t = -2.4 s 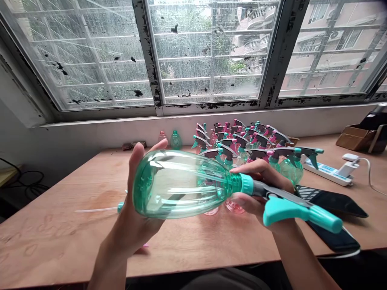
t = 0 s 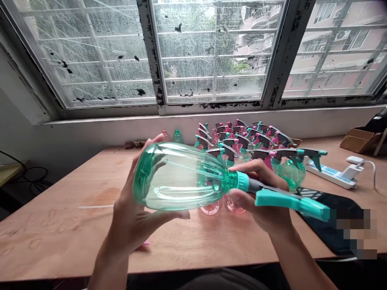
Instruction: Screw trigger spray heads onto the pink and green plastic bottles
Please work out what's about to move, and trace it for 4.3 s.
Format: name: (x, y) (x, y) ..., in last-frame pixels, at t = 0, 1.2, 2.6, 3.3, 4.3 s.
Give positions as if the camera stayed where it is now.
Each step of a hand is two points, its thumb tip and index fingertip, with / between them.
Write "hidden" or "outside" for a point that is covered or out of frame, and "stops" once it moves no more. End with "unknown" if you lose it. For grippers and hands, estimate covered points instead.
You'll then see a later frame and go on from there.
green translucent plastic bottle: (181, 176) (196, 175) (184, 180) (187, 184) (183, 179)
teal and grey trigger spray head: (279, 196) (289, 186) (286, 201) (287, 193) (301, 201)
left hand: (193, 210)/(158, 141) (192, 207)/(163, 145) (197, 217)/(151, 141) (205, 234)/(152, 143) (186, 211)/(141, 144)
right hand: (221, 195)/(232, 176) (242, 190)/(240, 172) (226, 199)/(232, 180) (238, 193)/(235, 177) (243, 202)/(241, 178)

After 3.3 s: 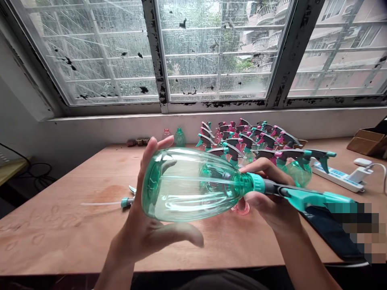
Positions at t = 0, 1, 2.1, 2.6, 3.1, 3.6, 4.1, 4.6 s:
teal and grey trigger spray head: (299, 196) (317, 205) (301, 204) (301, 203) (307, 201) (300, 200) (294, 202) (299, 198)
left hand: (210, 236)/(156, 139) (190, 211)/(145, 140) (195, 216)/(141, 137) (196, 215)/(143, 138) (194, 220)/(146, 145) (191, 213)/(144, 148) (188, 212)/(149, 148) (184, 208)/(149, 146)
right hand: (246, 195)/(241, 177) (252, 204)/(249, 178) (234, 199)/(240, 180) (235, 198)/(242, 178) (239, 194)/(246, 177) (234, 195)/(242, 176) (233, 200)/(238, 181) (236, 195)/(241, 177)

